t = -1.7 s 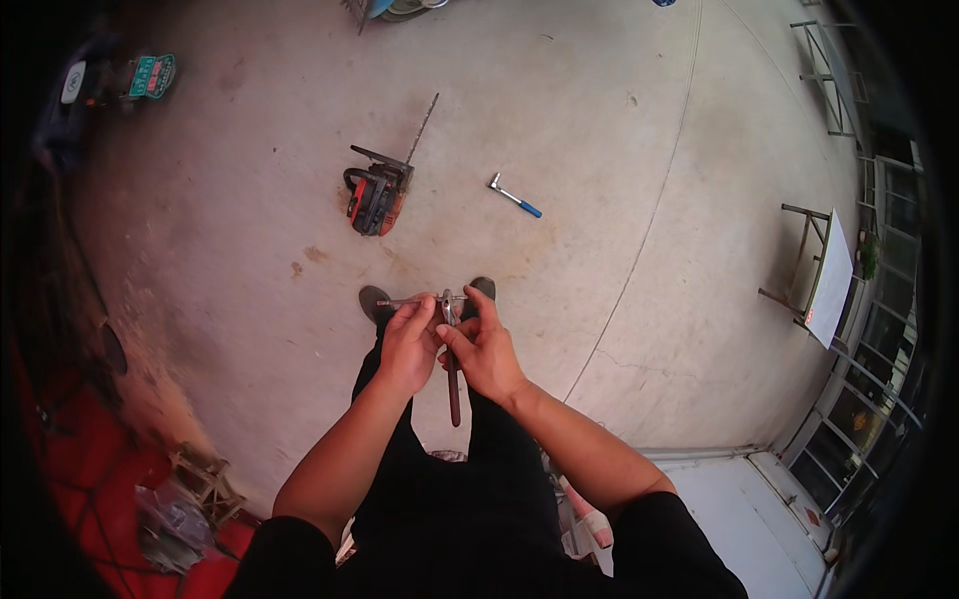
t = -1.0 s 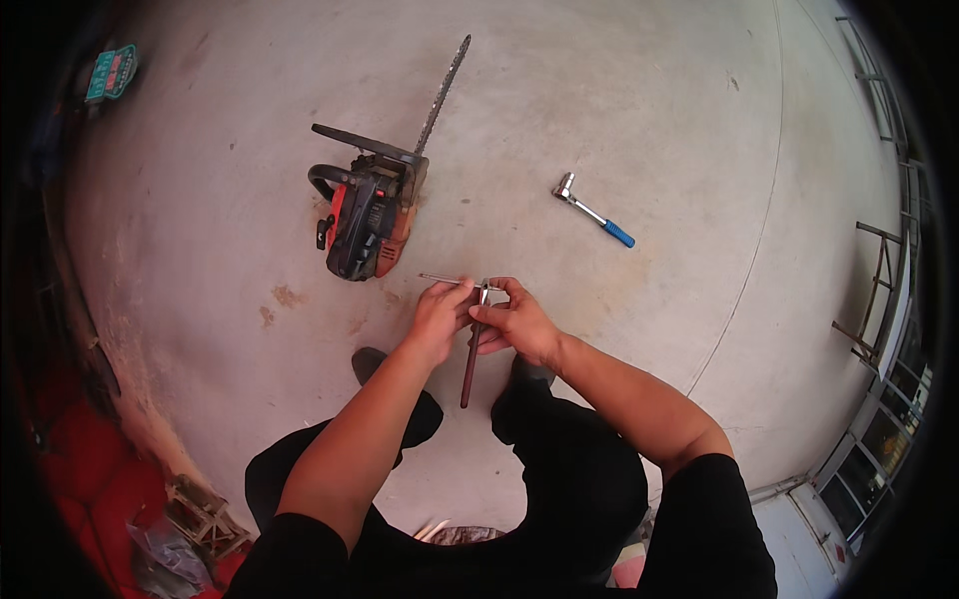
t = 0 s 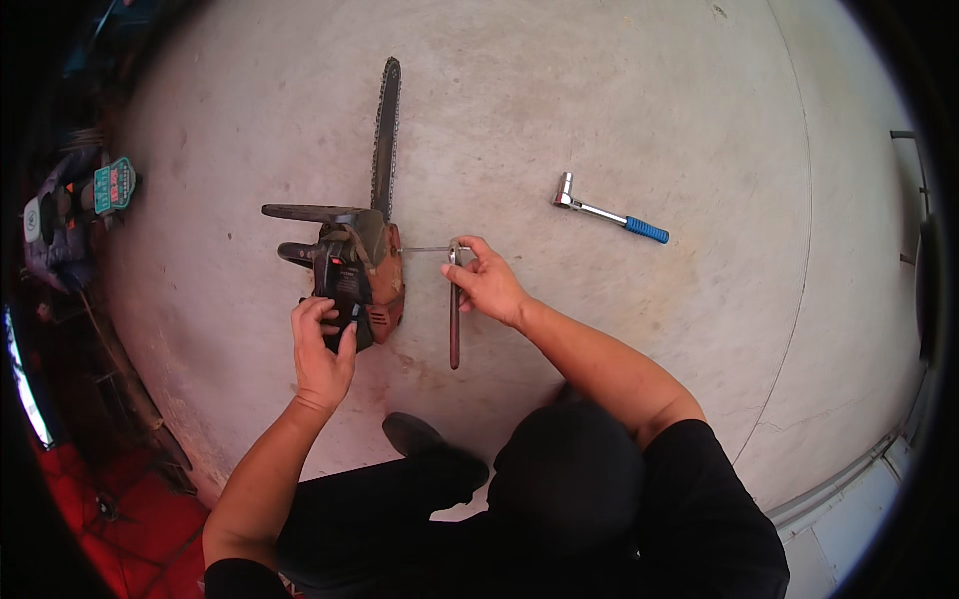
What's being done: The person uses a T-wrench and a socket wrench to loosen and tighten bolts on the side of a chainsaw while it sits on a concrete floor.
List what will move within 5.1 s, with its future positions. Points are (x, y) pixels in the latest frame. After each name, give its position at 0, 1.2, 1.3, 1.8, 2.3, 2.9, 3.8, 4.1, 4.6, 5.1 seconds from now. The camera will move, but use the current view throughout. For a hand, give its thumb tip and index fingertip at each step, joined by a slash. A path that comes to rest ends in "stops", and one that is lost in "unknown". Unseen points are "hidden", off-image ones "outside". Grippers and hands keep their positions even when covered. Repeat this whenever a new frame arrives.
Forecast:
orange and black chainsaw: (361, 259) (348, 259) (347, 257) (344, 252) (343, 249) (343, 249) (341, 248) (340, 247) (352, 257) (359, 260)
left hand: (361, 334)/(345, 309) (324, 289)/(314, 293) (321, 286)/(311, 290) (314, 278)/(305, 279) stops
right hand: (444, 269)/(454, 247) (436, 278)/(448, 251) (436, 277)/(449, 251) (435, 277)/(443, 245) (434, 277)/(441, 246) (435, 265)/(444, 233) (437, 267)/(440, 237) (435, 265)/(439, 230) (436, 261)/(440, 245) (444, 262)/(454, 242)

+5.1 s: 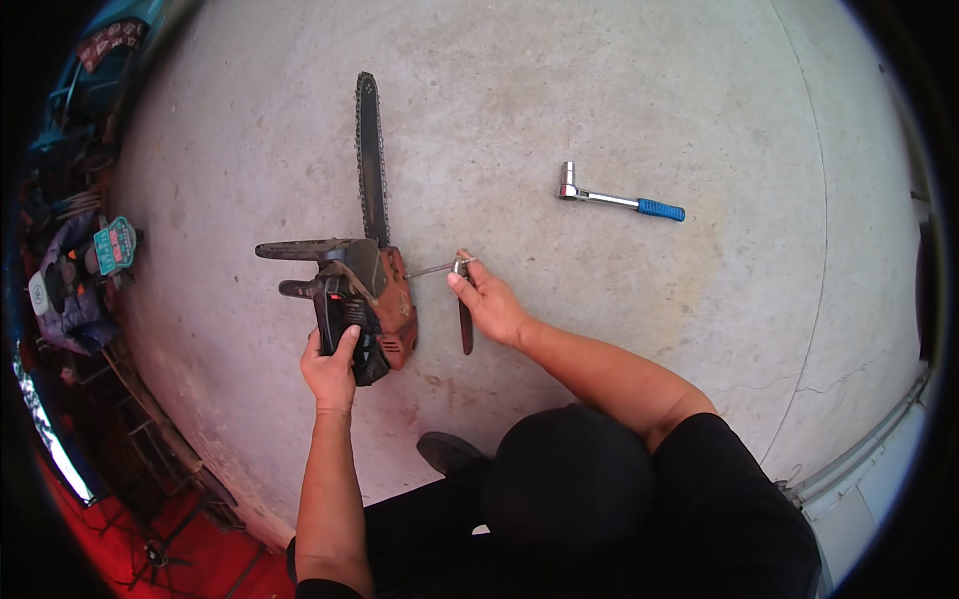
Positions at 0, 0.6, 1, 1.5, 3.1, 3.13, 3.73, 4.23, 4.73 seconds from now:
brown-handled wrench with screwdriver shaft: (463, 299) (468, 314) (467, 318) (471, 306) (439, 316) (439, 317) (435, 318) (425, 322) (411, 319)
left hand: (354, 327)/(345, 327) (358, 331)/(348, 324) (357, 330)/(347, 323) (355, 329)/(343, 322) (439, 333)/(431, 321) (438, 338)/(429, 323) (357, 352)/(322, 338) (345, 327)/(336, 325) (329, 320)/(319, 315)
right hand: (452, 276)/(463, 254) (457, 272)/(465, 282) (458, 263)/(462, 292) (462, 254)/(459, 290) (448, 323)/(449, 288) (448, 320)/(450, 287) (444, 296)/(445, 288) (445, 301)/(444, 292) (429, 294)/(435, 288)

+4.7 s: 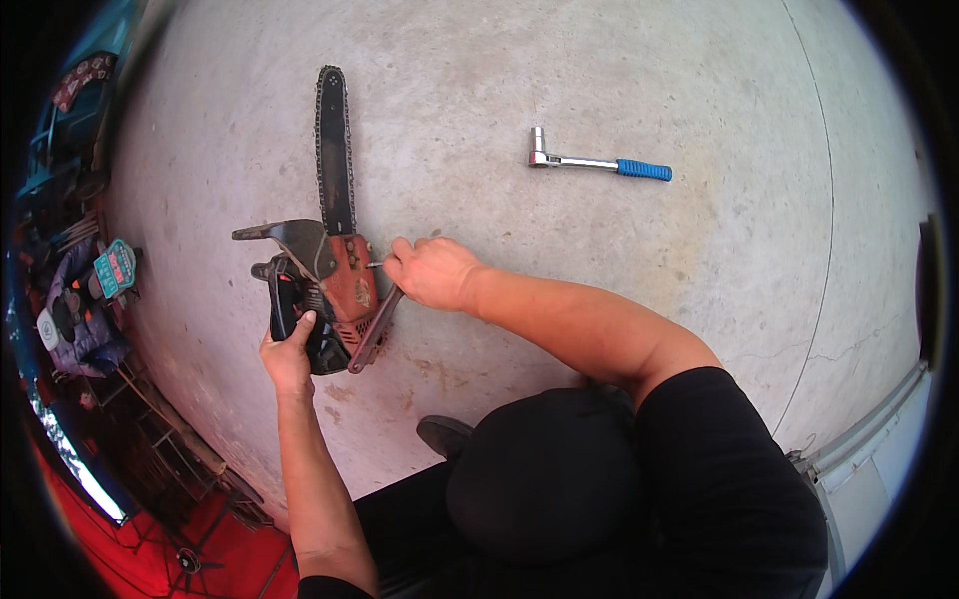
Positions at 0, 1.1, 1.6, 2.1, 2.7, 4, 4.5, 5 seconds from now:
brown-handled wrench with screwdriver shaft: (390, 304) (377, 306) (377, 305) (374, 302) (371, 257) (411, 244) (379, 310) (379, 312)
left hand: (311, 313)/(302, 309) (307, 312)/(297, 309) (306, 312)/(297, 309) (310, 313)/(301, 310) (318, 316)/(309, 312) (327, 326)/(319, 322) (306, 313)/(298, 310) (295, 305)/(286, 303)
right hand: (405, 278)/(411, 271) (406, 296)/(405, 273) (403, 295)/(404, 278) (401, 297)/(409, 267) (394, 281)/(411, 267) (396, 266)/(409, 292) (407, 304)/(413, 278) (401, 288)/(395, 275)

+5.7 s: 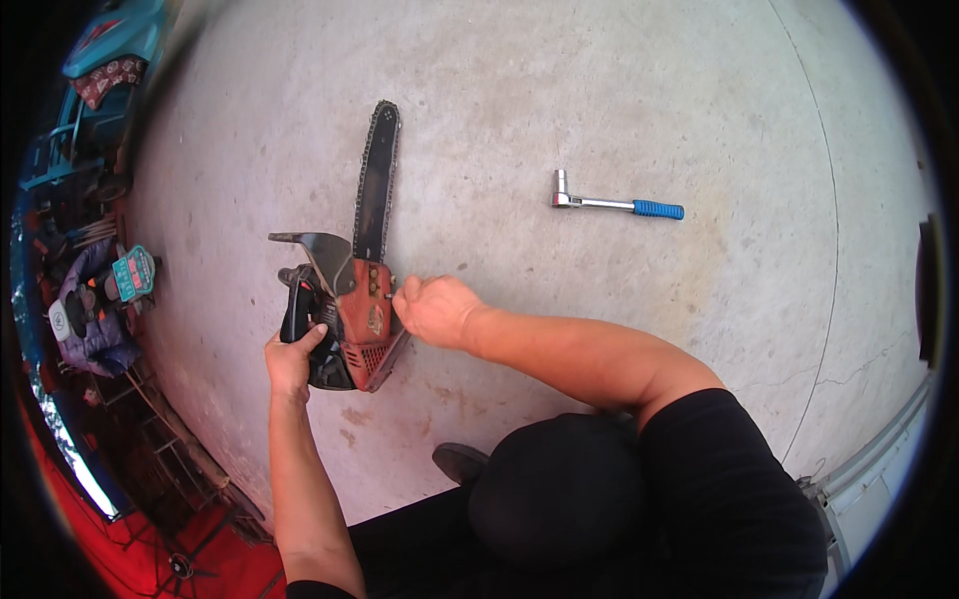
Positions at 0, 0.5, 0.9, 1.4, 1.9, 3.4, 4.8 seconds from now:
orange and black chainsaw: (348, 297) (358, 305) (359, 307) (364, 309) (352, 301) (342, 290) (362, 305)
brown-handled wrench with screwdriver shaft: (400, 338) (389, 308) (433, 273) (444, 275) (413, 338) (400, 333) (400, 324)
left hand: (323, 330)/(315, 326) (339, 339)/(329, 336) (346, 345)/(336, 341) (350, 347)/(341, 342) (335, 333)/(325, 332) (320, 322)/(311, 321) (347, 344)/(338, 341)
right hand: (418, 316)/(419, 303) (421, 319)/(430, 303) (419, 300)/(427, 323) (436, 315)/(444, 316) (440, 319)/(433, 303) (416, 313)/(411, 300) (429, 324)/(439, 304)

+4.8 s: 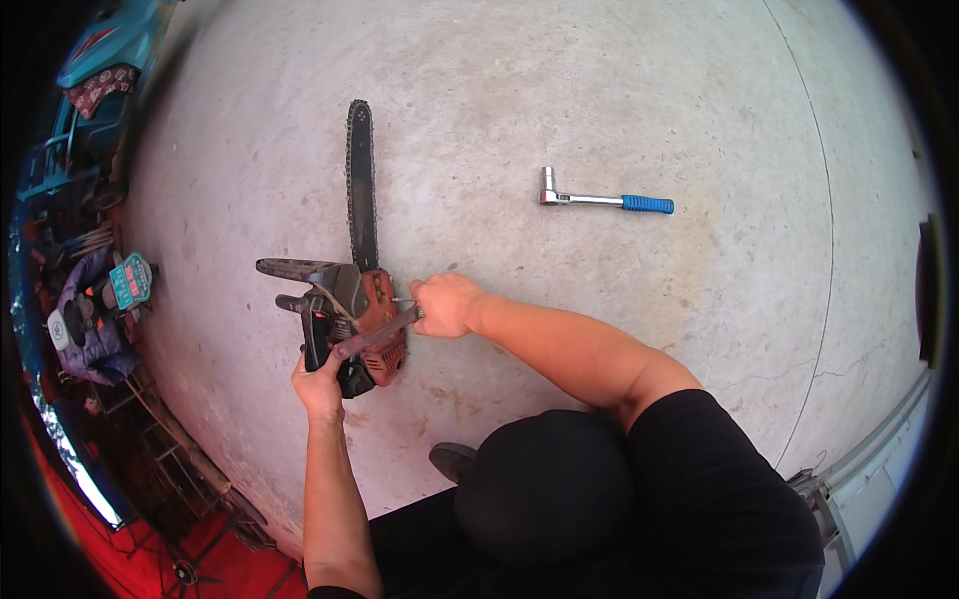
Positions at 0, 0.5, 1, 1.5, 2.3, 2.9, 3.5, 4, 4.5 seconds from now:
brown-handled wrench with screwdriver shaft: (391, 325) (397, 293) (401, 287) (486, 319) (506, 308) stops
right hand: (421, 325)/(431, 305) (417, 324)/(426, 314) (418, 321)/(431, 318) (509, 304)/(506, 283) (370, 186)/(373, 184) (369, 195)/(377, 194) (359, 195)/(366, 193) (465, 207)/(459, 193) (514, 283)/(561, 245)

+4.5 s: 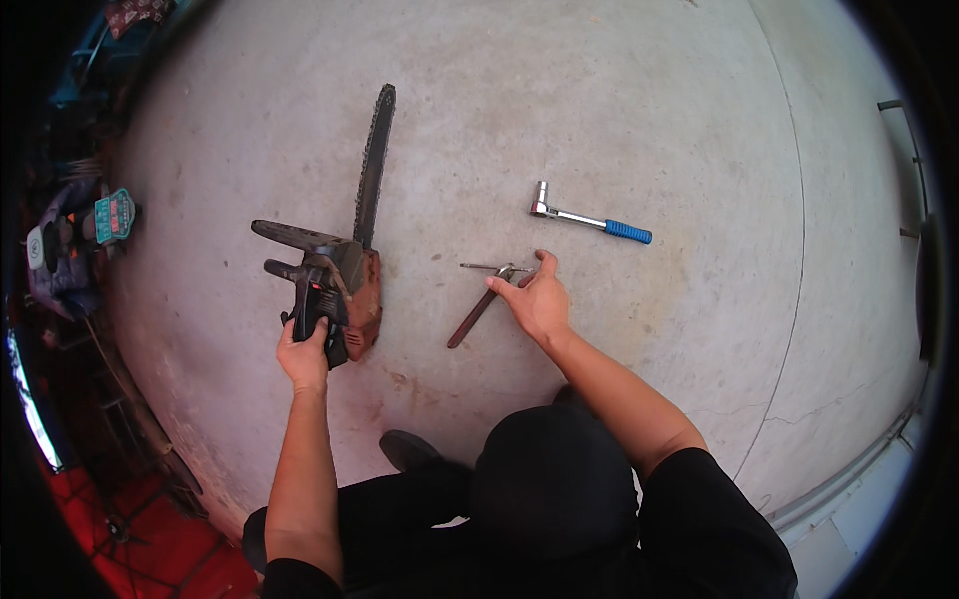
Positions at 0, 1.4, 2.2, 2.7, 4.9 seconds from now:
orange and black chainsaw: (340, 283) (341, 284) (341, 284) (341, 284) (325, 261)
brown-handled wrench with screwdriver shaft: (482, 304) (463, 311) (461, 321) (436, 325) (417, 304)
left hand: (324, 318)/(315, 315) (455, 352)/(446, 340) (458, 356)/(448, 348) (400, 352)/(382, 333) (280, 272)/(283, 292)
right hand: (494, 283)/(543, 257) (467, 288)/(489, 277) (460, 304)/(458, 275) (426, 286)/(433, 274) (390, 294)/(392, 273)

